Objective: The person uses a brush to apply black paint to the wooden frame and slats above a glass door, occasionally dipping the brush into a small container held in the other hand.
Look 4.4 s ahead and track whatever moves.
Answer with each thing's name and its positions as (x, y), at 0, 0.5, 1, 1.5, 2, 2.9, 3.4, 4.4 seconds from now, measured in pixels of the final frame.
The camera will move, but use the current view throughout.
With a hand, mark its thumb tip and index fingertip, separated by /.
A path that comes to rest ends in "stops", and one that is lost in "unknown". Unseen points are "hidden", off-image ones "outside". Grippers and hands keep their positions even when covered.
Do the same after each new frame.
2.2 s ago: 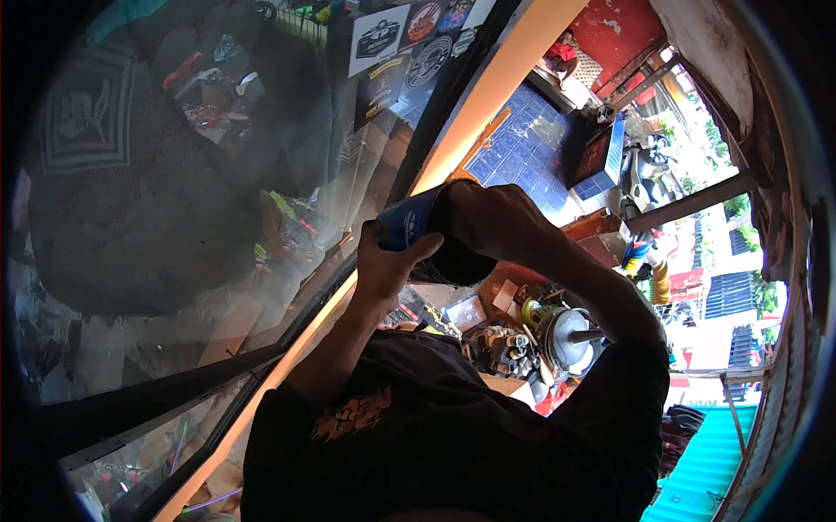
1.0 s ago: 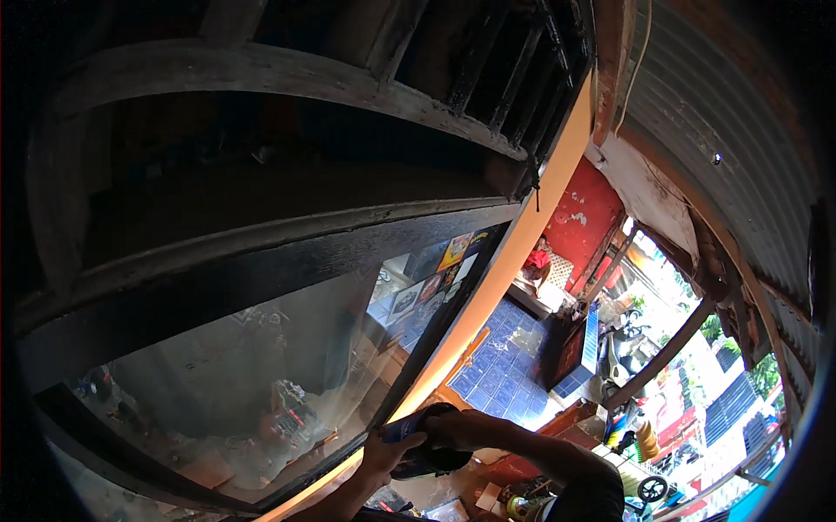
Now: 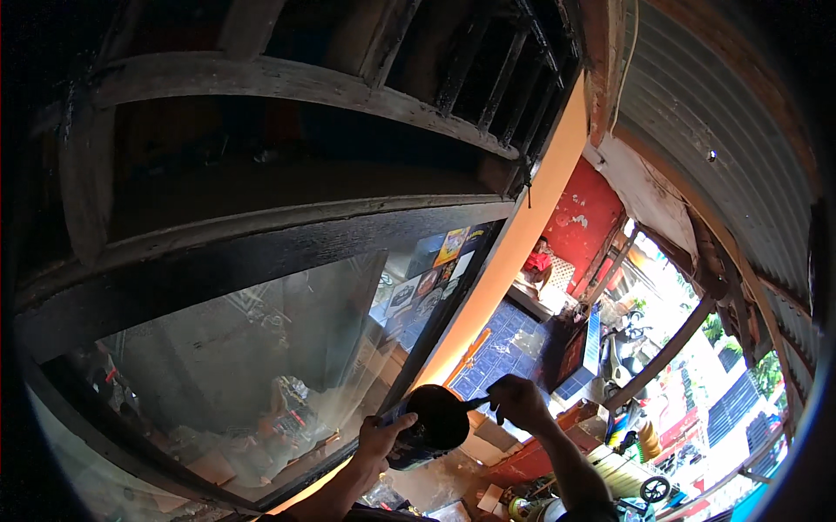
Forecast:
black paint can with blue label: (426, 425) (434, 434) (424, 428) (431, 434) (432, 433) (433, 434) (433, 436) (430, 444)
paintbrush with red-tipped handle: (481, 401) (601, 143) (568, 35) (551, 28) (570, 40) (550, 37) (567, 23) (509, 41)
left hand: (414, 413)/(401, 415) (417, 420)/(403, 422) (406, 419)/(394, 417) (414, 426)/(397, 425) (411, 422)/(397, 421) (416, 423)/(409, 425) (416, 423)/(404, 426) (413, 435)/(402, 436)
right hand: (490, 389)/(489, 393) (620, 163)/(629, 168) (578, 46)/(574, 35) (567, 35)/(557, 20) (565, 74)/(561, 63) (569, 69)/(562, 44) (582, 34)/(575, 11) (542, 57)/(509, 40)

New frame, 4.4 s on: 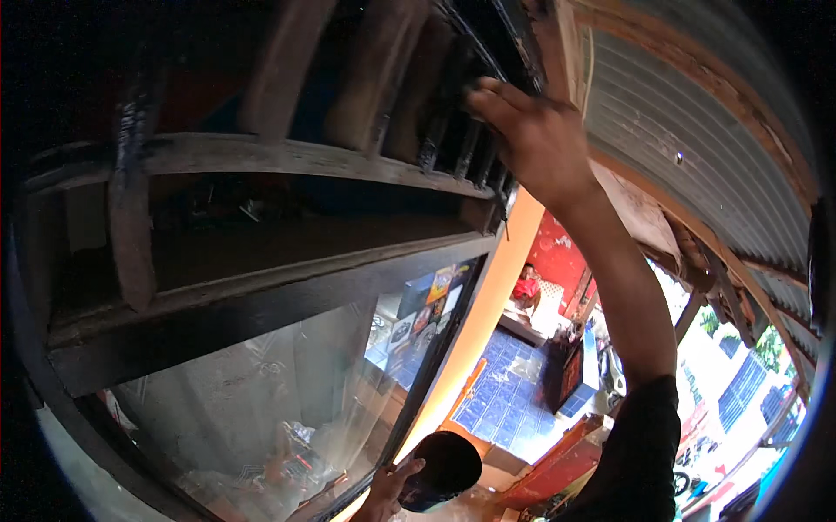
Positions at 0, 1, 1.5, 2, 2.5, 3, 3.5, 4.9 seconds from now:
black paint can with blue label: (440, 470) (443, 468) (439, 473) (430, 469) (432, 460) (426, 455) (407, 455) (392, 462)
paintbrush with red-tipped handle: (477, 97) (532, 84) (526, 153) (535, 182) (521, 138) (560, 91) (528, 101) (542, 114)
left hand: (422, 462)/(412, 466) (424, 458)/(411, 462) (419, 463)/(404, 467) (411, 459)/(401, 460) (412, 450)/(399, 458) (406, 450)/(388, 461) (384, 449)/(374, 457) (367, 458)/(361, 467)
right hand: (505, 108)/(477, 96) (542, 85)/(543, 79) (542, 152)/(545, 142) (524, 169)/(529, 168) (514, 155)/(528, 141) (545, 99)/(554, 81) (517, 106)/(531, 90) (533, 111)/(539, 119)

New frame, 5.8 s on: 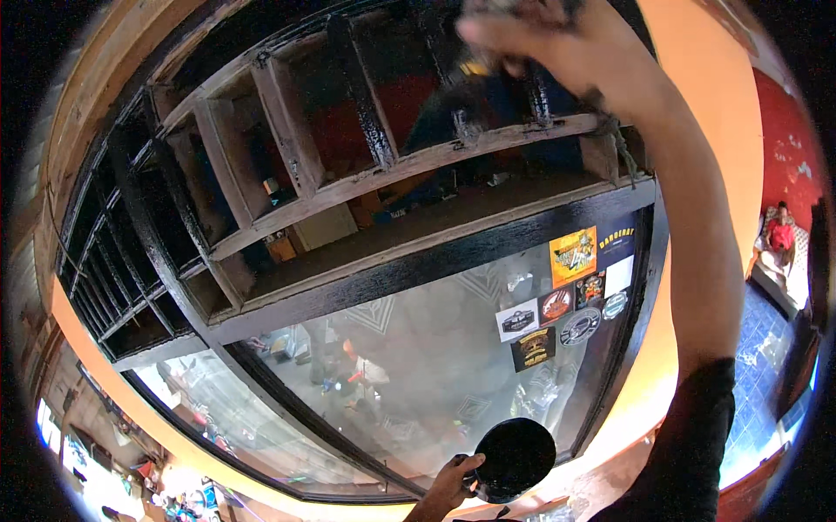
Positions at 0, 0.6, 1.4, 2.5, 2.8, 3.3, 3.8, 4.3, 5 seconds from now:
black paint can with blue label: (511, 461) (504, 464) (540, 465) (563, 477) (561, 475) (547, 477) (543, 477) (543, 472) (551, 472)
paintbrush with red-tipped handle: (483, 55) (485, 126) (429, 31) (478, 106) (457, 144) (436, 62) (457, 45) (474, 103) (533, 99)
left hand: (480, 454)/(479, 459) (472, 457)/(474, 463) (514, 458)/(508, 456) (542, 464)/(542, 461) (539, 463)/(540, 460) (526, 466)/(531, 462) (523, 465)/(524, 459) (520, 458)/(518, 456) (525, 463)/(521, 458)
right hand: (478, 32)/(499, 23) (483, 134)/(472, 103) (392, 37)/(410, 2) (449, 82)/(462, 74) (435, 130)/(439, 126) (410, 58)/(409, 48) (434, 40)/(444, 25) (448, 113)/(455, 91) (490, 121)/(487, 103)

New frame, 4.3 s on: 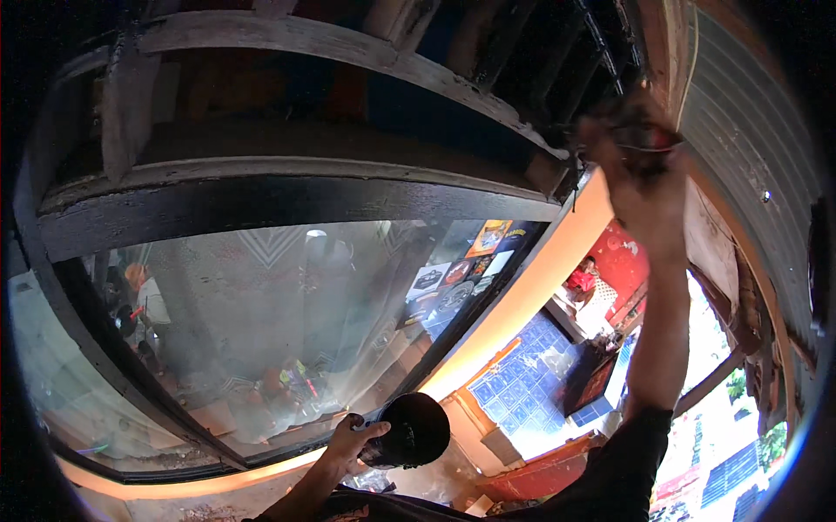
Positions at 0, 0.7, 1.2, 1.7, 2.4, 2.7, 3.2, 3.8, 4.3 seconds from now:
black paint can with blue label: (406, 432) (407, 433) (404, 430) (400, 423) (394, 422) (397, 429) (383, 431) stops
paintbrush with red-tipped handle: (617, 136) (634, 159) (622, 93) (626, 59) (595, 163) (569, 173) (562, 182) (631, 52) (609, 69)
left hand: (385, 420)/(370, 418) (385, 424)/(368, 420) (378, 420)/(370, 419) (375, 414)/(366, 416) (368, 414)/(357, 416) (375, 419)/(366, 421) (359, 419)/(356, 425) (362, 421)/(356, 427) (363, 423)/(351, 423)
right hand: (587, 117)/(606, 115) (591, 139)/(606, 134) (602, 79)/(619, 92) (639, 59)/(645, 70) (613, 147)/(623, 150) (554, 169)/(576, 167) (548, 189)/(576, 194) (616, 50)/(632, 59) (608, 63)/(620, 64)

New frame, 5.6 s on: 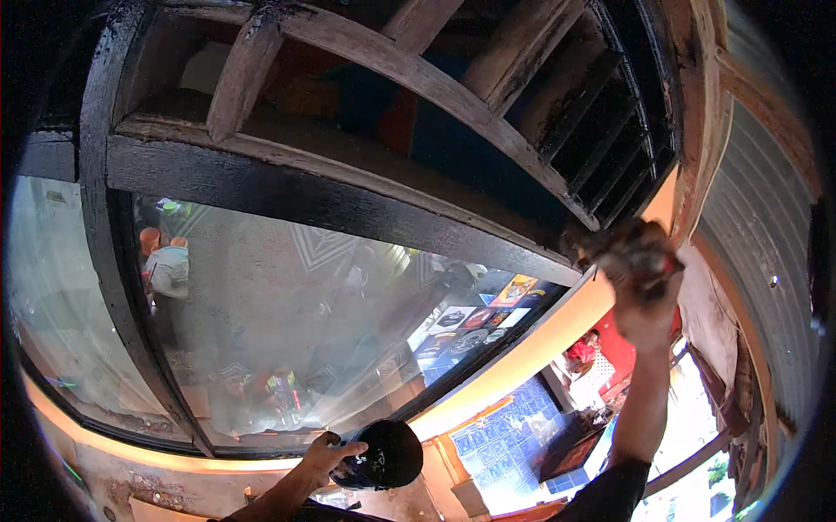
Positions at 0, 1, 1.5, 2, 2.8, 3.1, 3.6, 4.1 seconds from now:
black paint can with blue label: (379, 455) (383, 461) (387, 468) (364, 464) (351, 460) stops
paintbrush with red-tipped handle: (614, 251) (604, 366) (459, 451) (441, 444) (423, 440) (411, 438) (408, 448) (400, 444)
left hand: (365, 441)/(346, 439) (370, 452)/(361, 446) (371, 455)/(368, 453) (343, 449)/(331, 447) (329, 446)/(318, 439) (332, 452)/(309, 446) (332, 454)/(310, 445) (337, 454)/(316, 447)
right hand: (604, 256)/(624, 226) (614, 370)/(633, 355) (468, 448)/(470, 448) (460, 441)/(456, 441) (440, 443)/(439, 437) (429, 439)/(432, 434) (421, 448)/(427, 443) (417, 445)/(422, 439)

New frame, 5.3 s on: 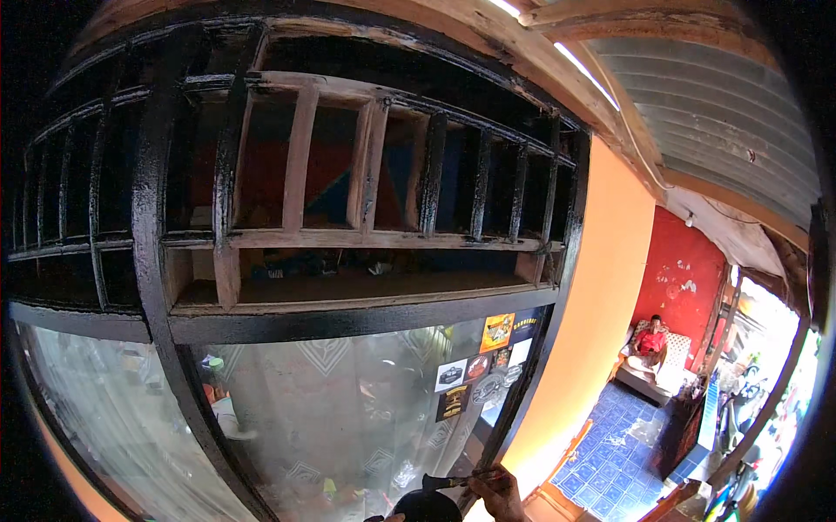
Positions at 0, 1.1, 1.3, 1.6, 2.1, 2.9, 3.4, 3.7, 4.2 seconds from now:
black paint can with blue label: (427, 508) outside (409, 516) (406, 517) outside outside outside outside outside
paintbrush with red-tipped handle: (461, 482) (444, 506) (439, 505) (437, 505) (435, 509) (434, 512) (436, 511) (433, 512) (454, 508)
left hand: (400, 513)/(404, 508) outside outside outside outside outside outside outside outside/(382, 521)
right hand: (471, 480)/(475, 472) (449, 506)/(449, 494) (453, 503)/(443, 491) (452, 497)/(443, 496) (444, 505)/(448, 500) (442, 510)/(446, 502) (443, 508)/(446, 501) (447, 513)/(447, 499) (457, 505)/(457, 497)

